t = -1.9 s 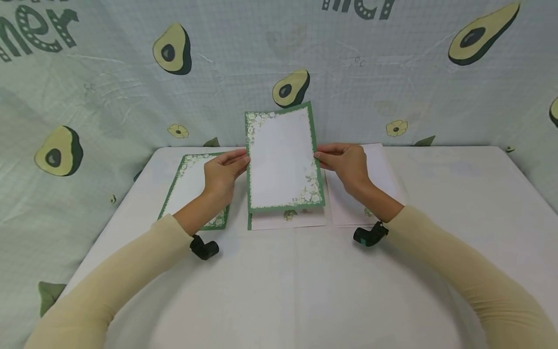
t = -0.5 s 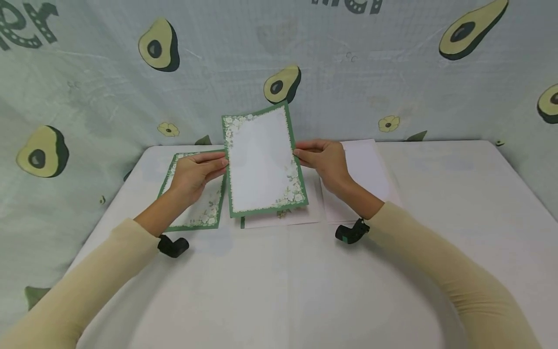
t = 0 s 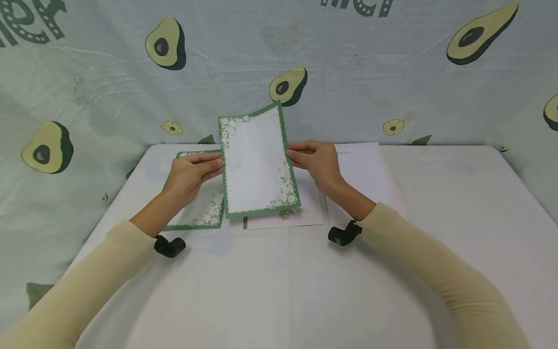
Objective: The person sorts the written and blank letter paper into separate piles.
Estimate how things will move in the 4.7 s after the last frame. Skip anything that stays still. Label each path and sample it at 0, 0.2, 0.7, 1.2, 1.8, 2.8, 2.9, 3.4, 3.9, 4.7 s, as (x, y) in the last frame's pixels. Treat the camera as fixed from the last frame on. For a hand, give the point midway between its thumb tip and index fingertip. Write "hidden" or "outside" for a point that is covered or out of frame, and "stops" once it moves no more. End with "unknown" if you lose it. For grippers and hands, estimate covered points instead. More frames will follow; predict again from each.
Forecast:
green-bordered floral letter paper: (257, 162) (251, 161) (243, 159) (235, 162) (223, 169) (196, 179) (194, 180) (193, 185) stops
left hand: (217, 158) (212, 158) (204, 155) (195, 157) (183, 162) (160, 168) (160, 168) (162, 172) (164, 176) (184, 173)
right hand: (285, 150) (279, 150) (271, 148) (262, 150) (250, 156) (225, 168) (224, 170) (222, 177) (223, 180) (267, 171)

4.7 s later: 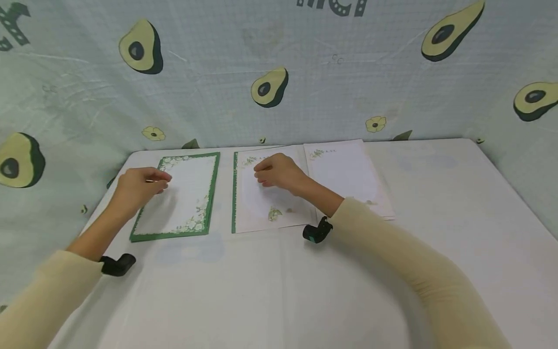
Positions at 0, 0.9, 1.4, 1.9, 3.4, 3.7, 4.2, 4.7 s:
left hand: (167, 179) (229, 178) (233, 178) (235, 178) (234, 179) (235, 178) (235, 172) (240, 167)
right hand: (252, 173) (301, 173) (298, 174) (298, 173) (296, 172) (297, 170) (300, 167) (306, 161)

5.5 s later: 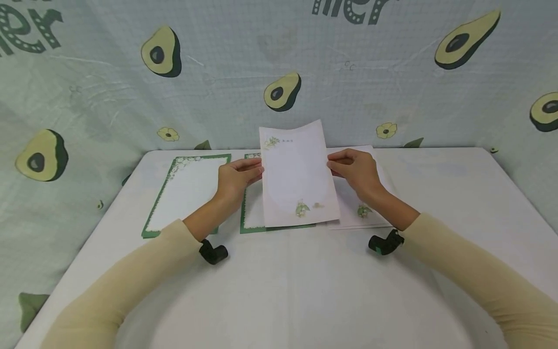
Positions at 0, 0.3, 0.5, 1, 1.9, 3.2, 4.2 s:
pink floral letter paper: (297, 175) (303, 174) (305, 174) (313, 171) (332, 166) (355, 176) (357, 182)
left hand: (259, 164) (264, 163) (266, 163) (274, 161) (290, 158) (314, 166) (316, 171)
right hand: (324, 161) (329, 161) (333, 161) (341, 159) (361, 152) (382, 157) (382, 164)

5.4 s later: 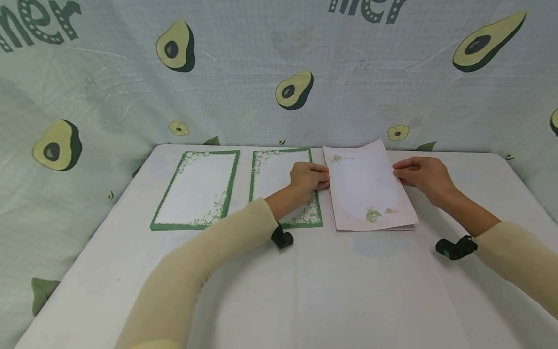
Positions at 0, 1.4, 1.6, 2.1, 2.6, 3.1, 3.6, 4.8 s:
left hand: (325, 173) (323, 177) (319, 175) (292, 170) (244, 178) (243, 181) (246, 182) (249, 177)
right hand: (390, 169) (394, 174) (396, 172) (372, 175) (339, 185) (313, 184) (311, 183) (309, 178)

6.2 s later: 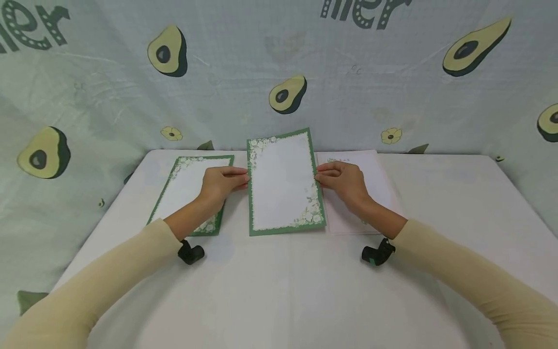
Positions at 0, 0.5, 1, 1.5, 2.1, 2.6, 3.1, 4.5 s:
green-bordered floral letter paper: (284, 183) (280, 178) (273, 174) (265, 173) (261, 173) (252, 173) (236, 173) (191, 184)
left hand: (244, 174) (240, 167) (232, 163) (224, 163) (219, 163) (211, 163) (197, 162) (160, 166)
right hand: (313, 172) (310, 169) (305, 166) (298, 165) (293, 167) (284, 171) (268, 171) (221, 179)

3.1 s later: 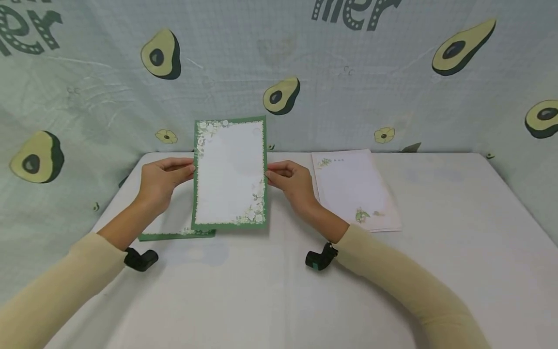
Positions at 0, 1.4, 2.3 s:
green-bordered floral letter paper: (230, 174) (186, 186) (188, 194)
left hand: (191, 164) (155, 168) (156, 183)
right hand: (263, 171) (216, 180) (216, 188)

